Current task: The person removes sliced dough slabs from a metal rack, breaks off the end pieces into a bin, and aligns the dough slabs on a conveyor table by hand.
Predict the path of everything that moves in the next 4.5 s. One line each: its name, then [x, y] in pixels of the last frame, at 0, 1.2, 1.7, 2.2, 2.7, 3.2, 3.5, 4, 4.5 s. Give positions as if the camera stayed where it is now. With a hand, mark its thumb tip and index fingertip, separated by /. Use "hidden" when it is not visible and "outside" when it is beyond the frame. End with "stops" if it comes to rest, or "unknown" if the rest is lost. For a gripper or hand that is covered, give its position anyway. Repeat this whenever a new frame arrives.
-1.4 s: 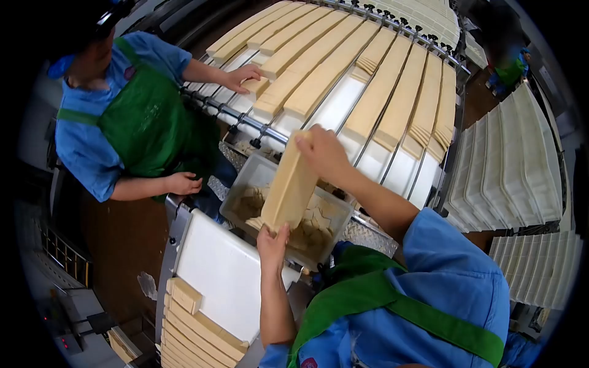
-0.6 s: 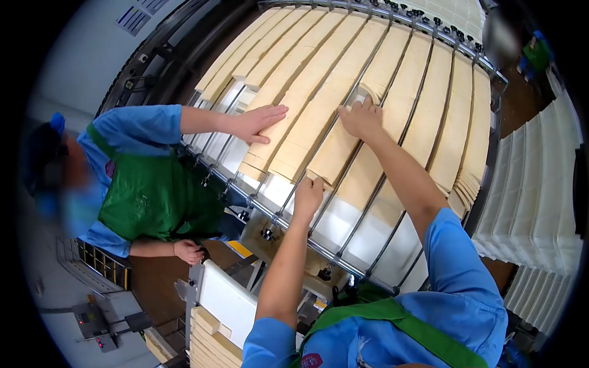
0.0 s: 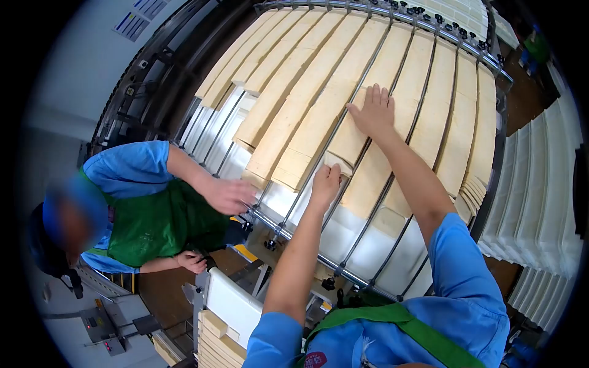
long sliced dough slab: [352, 131] [310, 224] [310, 224] hidden hidden hidden hidden hidden hidden
long sliced dough slab: hidden outside [226, 359] [220, 360] [228, 357] [240, 342] [236, 349] [238, 345] [258, 344]
small dough end piece: hidden hidden hidden hidden [217, 324] [239, 305] hidden hidden hidden
left hand: [338, 164]/[338, 175] [264, 340]/[258, 336] [259, 363]/outside [257, 363]/outside [258, 361]/[241, 360] [261, 353]/[237, 352] [257, 355]/[245, 351] [255, 352]/[238, 348] [274, 343]/[247, 339]
right hand: [352, 103]/[372, 86] [276, 269]/[263, 256] [249, 365]/[242, 362] [220, 350]/[209, 341] [225, 336]/[224, 324] [243, 310]/[240, 297] [243, 335]/[241, 318] [237, 325]/[244, 309] [275, 320]/[295, 299]

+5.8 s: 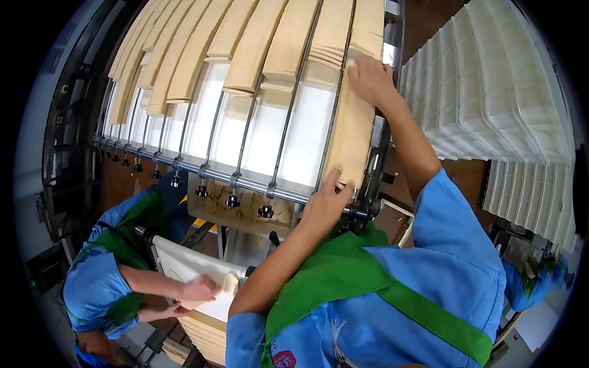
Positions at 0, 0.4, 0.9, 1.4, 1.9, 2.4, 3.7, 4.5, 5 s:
long sliced dough slab: [352, 127] [356, 105] [351, 99] [342, 94] [340, 111] [340, 111] [353, 103] [342, 113] [339, 112]
small dough end piece: hidden [349, 161] [336, 158] [273, 210] hidden hidden hidden hidden hidden
left hand: [340, 200]/[351, 187] [347, 174]/[355, 163] [341, 182]/[346, 171] [277, 215]/[277, 209] [219, 290]/[209, 288] [236, 292]/[232, 287] [354, 146]/[362, 138] [364, 158]/[321, 142] [352, 120]/[334, 142]
right hand: [350, 69]/[359, 62] [349, 59]/[366, 40] [346, 150]/[338, 125] [334, 165]/[340, 127] [233, 250]/[231, 241] [248, 180]/[247, 161] [341, 50]/[364, 43] [346, 61]/[352, 48] [351, 84]/[351, 86]

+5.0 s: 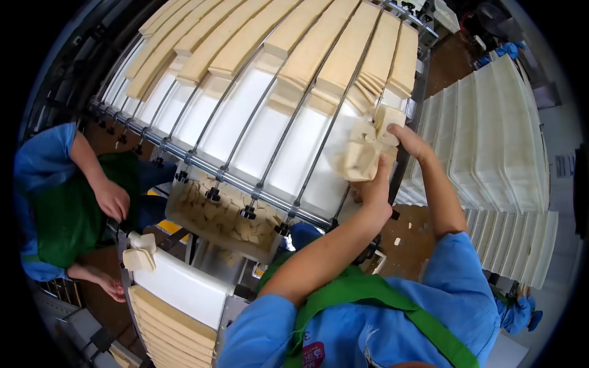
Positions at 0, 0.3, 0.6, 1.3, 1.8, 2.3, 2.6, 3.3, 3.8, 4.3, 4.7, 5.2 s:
long sliced dough slab: [373, 147] [393, 143] [307, 224] hidden hidden hidden hidden hidden hidden hidden hidden hidden
long sliced dough slab: hidden hidden hidden hidden hidden hidden hidden [166, 318] [167, 320] [168, 322] [167, 294] [343, 200]
loose dough scraps: hidden [336, 166] [333, 167] [327, 167] [310, 180] [239, 206] hidden hidden hidden hidden hidden hidden
loose dough slices: hidden hidden hidden [383, 135] [383, 135] [383, 135] [385, 132] [380, 95] [157, 252] hidden hidden hidden
left hand: [384, 157]/[355, 173] [379, 175]/[363, 169] [286, 245]/[256, 222] [245, 243]/[238, 236] [239, 259]/[235, 253] [214, 250]/[227, 243] [212, 248]/[224, 242] [220, 264]/[221, 259] [215, 329]/[207, 342] [212, 326]/[200, 335] [205, 311]/[188, 316] [315, 268]/[314, 248]
right hand: [388, 126]/[381, 127] [418, 135]/[405, 129] [341, 215]/[330, 174] [328, 185]/[329, 141] [308, 188]/[301, 174] [293, 188]/[310, 167] [377, 143]/[390, 123] [379, 112]/[390, 99] [179, 279]/[162, 259] [141, 302]/[131, 288] [148, 265]/[139, 236] [372, 134]/[388, 124]

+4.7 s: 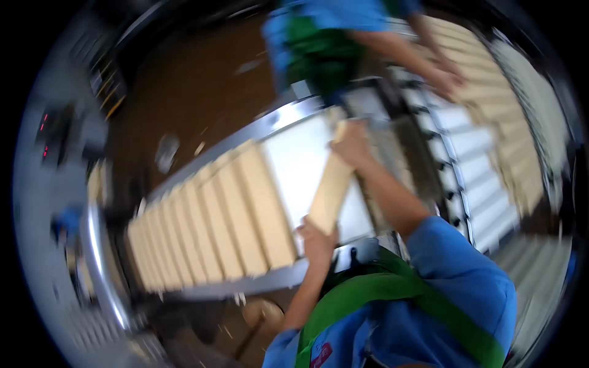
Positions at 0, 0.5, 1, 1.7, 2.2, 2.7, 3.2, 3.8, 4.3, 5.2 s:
long sliced dough slab: [333, 181] [505, 226] [513, 225] [523, 209] stops
long sliced dough slab: hidden hidden hidden hidden [277, 209] [263, 206] [333, 183] [478, 145] [483, 137] [494, 134]
small dough end piece: hidden hidden hidden [470, 216] [340, 222] [340, 222] [340, 222] hidden hidden hidden
small dough end piece: hidden hidden hidden hidden hidden hidden hidden hidden [460, 146] [383, 213]
left hand: [335, 229]/[303, 218] [468, 253]/[487, 237] [488, 252]/[498, 243] [482, 215]/[492, 204] [317, 244]/[292, 246] [300, 246]/[267, 246] [320, 232]/[291, 219] [457, 167]/[458, 140] [461, 150]/[464, 137] [377, 218]/[377, 209]
right hand: [329, 145]/[350, 121] [515, 212]/[516, 217] [520, 203]/[518, 205] [508, 189]/[512, 182] [363, 226]/[355, 215] [241, 168]/[244, 145] [331, 151]/[357, 133] [493, 128]/[499, 136] [497, 125]/[498, 129] [436, 163]/[430, 157]

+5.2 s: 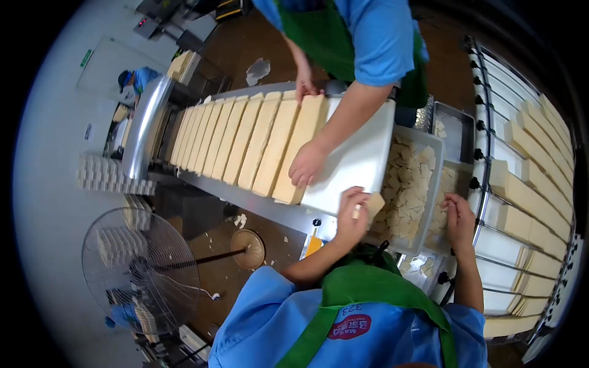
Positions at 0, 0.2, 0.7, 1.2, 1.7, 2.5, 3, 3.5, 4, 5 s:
long sliced dough slab: [275, 145] [275, 145] [276, 141] [294, 143] [408, 193] [489, 307] [496, 308] [511, 308] stops
long sliced dough slab: hidden hidden hidden hidden hidden hidden hidden hidden [260, 151] [257, 139]
left hand: [363, 207]/[367, 197] [279, 195]/[270, 189] [281, 189]/[261, 177] [287, 190]/[269, 177] [352, 205]/[352, 176] [461, 309]/[478, 304] [469, 310]/[484, 308] [467, 266]/[486, 258] [335, 208]/[332, 196] [273, 188]/[254, 176]
right hand: [452, 203]/[450, 193] [380, 195]/[378, 188] [277, 133]/[284, 115] [298, 112]/[314, 98] [442, 185]/[464, 196] [518, 298]/[513, 303] [520, 301]/[523, 301] [502, 272]/[512, 270] [433, 213]/[432, 207] [259, 146]/[261, 134]

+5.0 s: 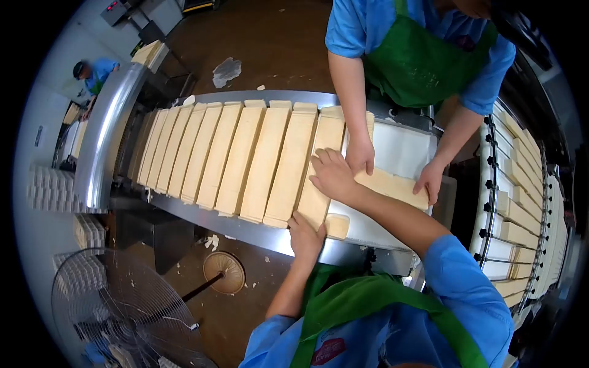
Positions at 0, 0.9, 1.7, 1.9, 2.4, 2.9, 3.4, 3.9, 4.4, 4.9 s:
long sliced dough slab: [321, 170] [405, 190] [499, 275] [503, 274] [508, 273] stops
long sliced dough slab: hidden hidden hidden hidden hidden [308, 173] [308, 173] [311, 167] [318, 165] [418, 193]
left hand: [322, 227]/[294, 212] [367, 237]/[355, 206] [480, 284]/[495, 268] [487, 283]/[497, 274] [489, 275]/[498, 271] [479, 251]/[493, 237] [335, 240]/[316, 232] [314, 224]/[286, 211] [318, 219]/[283, 206] [386, 224]/[375, 198]
right hand: [312, 177]/[313, 161] [408, 155]/[426, 154] [508, 269]/[504, 274] [514, 266]/[509, 270] [516, 271]/[516, 274] [500, 255]/[499, 249] [450, 240]/[447, 238] [347, 186]/[348, 171] [317, 127]/[331, 114] [436, 172]/[454, 174]

